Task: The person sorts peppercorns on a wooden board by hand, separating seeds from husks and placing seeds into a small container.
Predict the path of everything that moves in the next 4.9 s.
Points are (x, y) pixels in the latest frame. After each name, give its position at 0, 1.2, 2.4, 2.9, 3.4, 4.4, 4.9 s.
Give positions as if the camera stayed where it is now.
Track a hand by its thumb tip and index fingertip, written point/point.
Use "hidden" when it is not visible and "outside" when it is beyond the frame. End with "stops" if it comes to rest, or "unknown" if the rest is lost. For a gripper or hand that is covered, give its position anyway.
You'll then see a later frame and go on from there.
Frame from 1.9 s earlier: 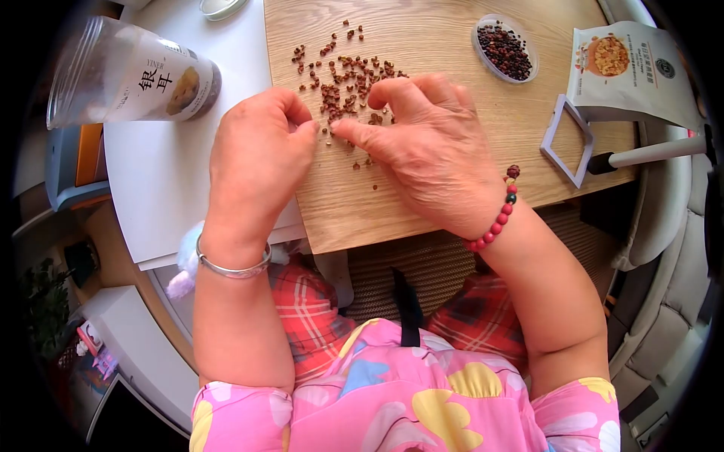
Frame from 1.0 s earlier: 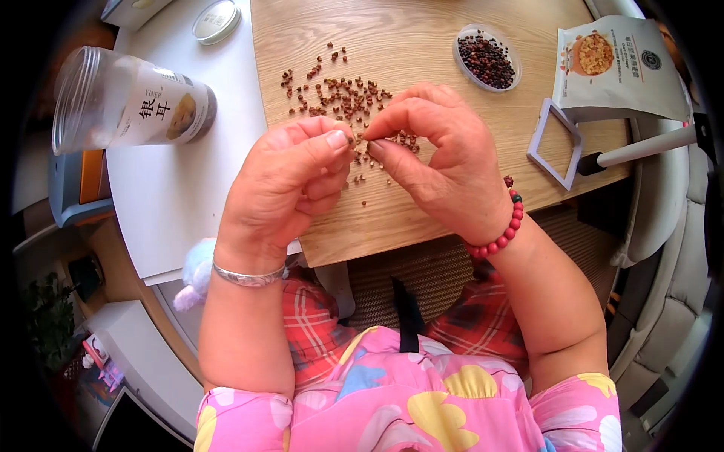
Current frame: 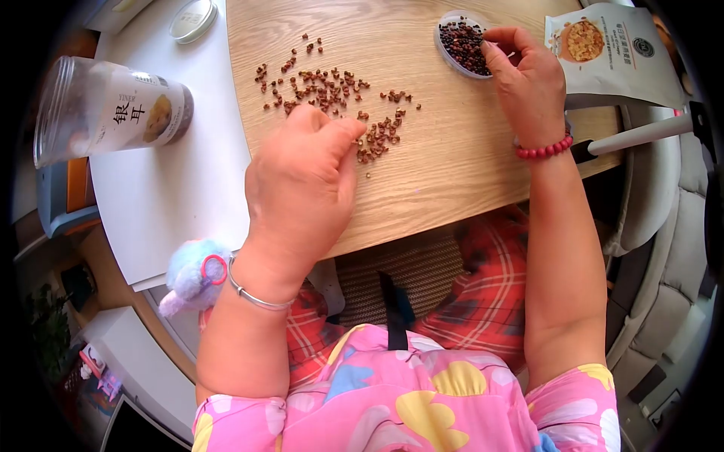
left hand: (342, 148)/(355, 133) (294, 130)/(299, 117) (291, 134)/(281, 131) (269, 147)/(269, 143) (273, 148)/(269, 145) (316, 130)/(319, 141) (269, 137)/(270, 133)
right hand: (484, 45)/(487, 39) (426, 101)/(408, 102) (356, 154)/(327, 125) (371, 148)/(357, 137) (367, 151)/(356, 144) (366, 147)/(372, 139) (381, 138)/(386, 130)

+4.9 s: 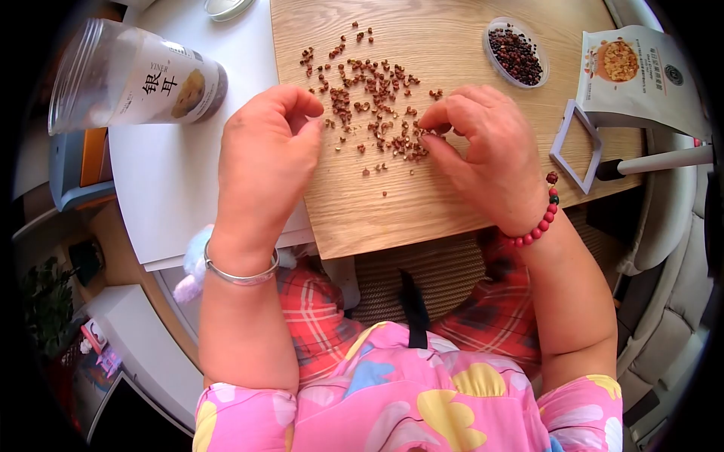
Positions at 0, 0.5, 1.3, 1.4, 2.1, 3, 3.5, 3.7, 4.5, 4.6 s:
reddish-brown peppercorn: hidden hidden hidden hidden (375, 123) (411, 127) (407, 124) (408, 125) (409, 130) (409, 131)
left hand: (315, 122)/(316, 118) (320, 143)/(316, 137) (331, 117)/(327, 115) (335, 114)/(326, 114) (358, 106)/(371, 114) (405, 120)/(404, 124) (396, 120)/(406, 122) (399, 122)/(406, 126) (405, 124)/(405, 128) (405, 126)/(406, 130)

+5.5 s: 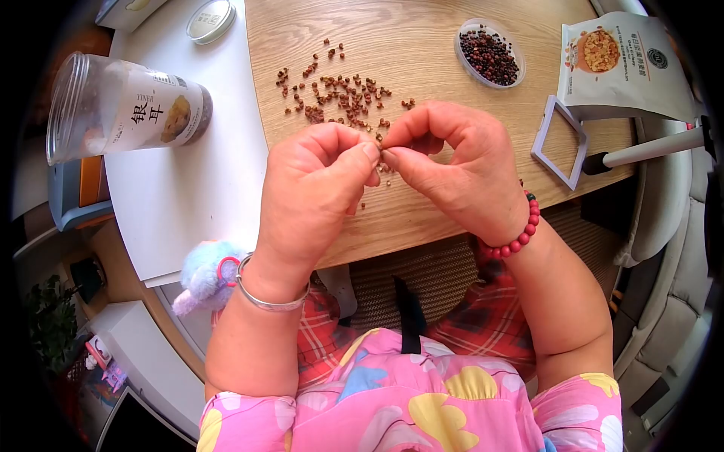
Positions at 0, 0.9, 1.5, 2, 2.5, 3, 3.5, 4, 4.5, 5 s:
reddish-brown peppercorn: (380, 148) (381, 150) (380, 149) (388, 145) (380, 145) (383, 144) (393, 148) (384, 141) (385, 142) (388, 135)
left hand: (373, 144)/(376, 150) (371, 148)/(376, 153) (376, 146)/(380, 151) (381, 151)/(383, 151) (371, 141)/(374, 147) (379, 144)/(378, 147) (389, 152)/(390, 163) (373, 138)/(379, 149) (381, 143)/(378, 149) (375, 136)/(381, 154)
right hand: (395, 151)/(396, 145) (391, 154)/(389, 151) (394, 150)/(392, 142) (400, 150)/(397, 145) (393, 146)/(391, 142) (388, 152)/(388, 146) (400, 146)/(399, 149) (394, 140)/(389, 138) (395, 144)/(392, 142) (394, 136)/(389, 136)

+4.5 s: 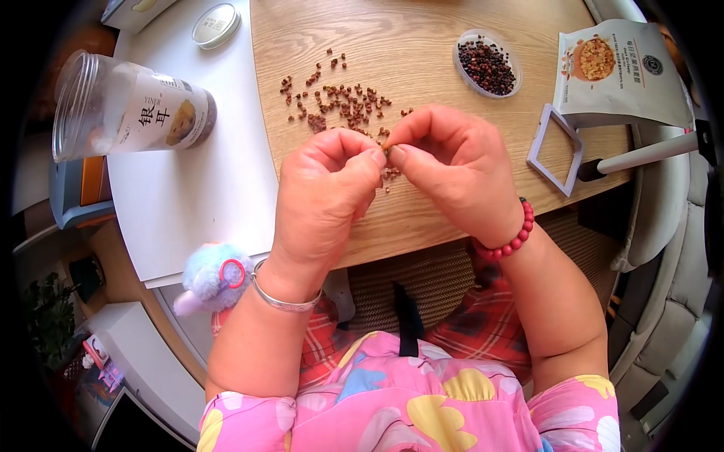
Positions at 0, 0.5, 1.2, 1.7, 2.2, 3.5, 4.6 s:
left hand: (382, 151)/(379, 157) (376, 144)/(382, 161) (374, 160)/(366, 174) (364, 161)/(347, 173) (356, 146)/(374, 120) (351, 156)/(361, 146) (359, 132)/(369, 118)
right hand: (395, 152)/(392, 150) (394, 144)/(389, 144) (464, 91)/(459, 95) (500, 72)/(499, 71) (411, 112)/(392, 100) (443, 103)/(429, 98) (409, 114)/(408, 107)

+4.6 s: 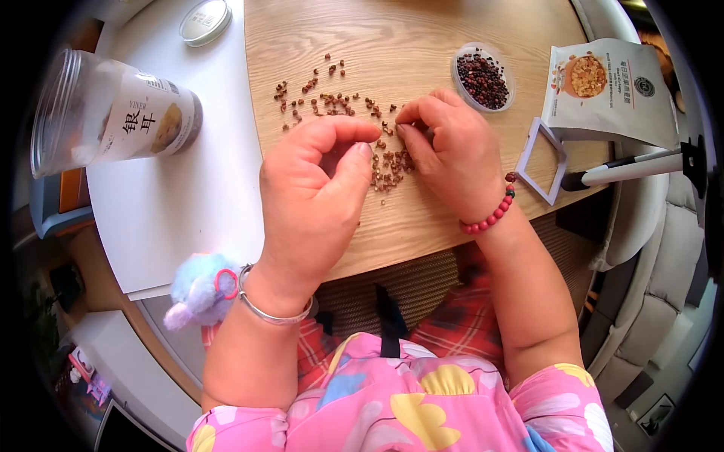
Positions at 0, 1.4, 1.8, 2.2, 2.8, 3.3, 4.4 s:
reddish-brown peppercorn: hidden hidden hidden (395, 108) (378, 150) (382, 153) hidden
left hand: (362, 148)/(371, 133) (364, 148)/(366, 156) (383, 159)/(382, 167) (383, 182)/(372, 186) (371, 147)/(375, 152) (376, 154)/(382, 153) (360, 159)/(357, 167)
right hand: (406, 127)/(406, 120) (388, 152)/(379, 147) (400, 162)/(396, 154) (410, 112)/(405, 106) (390, 153)/(386, 142) (399, 156)/(395, 148) (383, 135)/(390, 132)

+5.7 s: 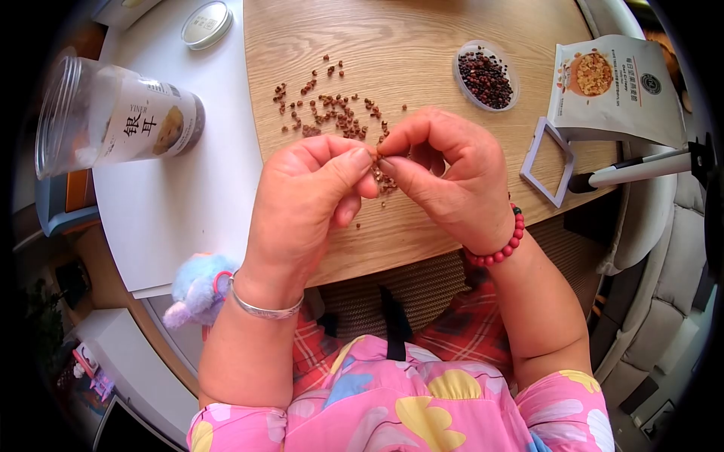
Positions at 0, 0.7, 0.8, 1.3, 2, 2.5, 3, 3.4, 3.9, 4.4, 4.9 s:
reddish-brown peppercorn: (376, 156) (381, 161) (384, 164) (382, 166) (386, 166) (387, 165) stops
left hand: (365, 151)/(371, 153) (373, 160)/(378, 156) (377, 161)/(380, 159) (376, 160)/(377, 163) (381, 161)/(380, 172) (383, 167)/(384, 169) (383, 160)/(384, 169) (386, 165)/(387, 170) (387, 164)/(388, 168) (386, 163)/(388, 172) (378, 154)/(390, 167)
right hand: (389, 163)/(388, 152) (393, 166)/(395, 155) (394, 168)/(396, 156) (392, 169)/(393, 161) (393, 168)/(394, 165) (397, 169)/(396, 165) (400, 159)/(395, 162) (398, 161)/(396, 165) (444, 121)/(441, 130) (519, 81)/(512, 82) (472, 110)/(469, 103)

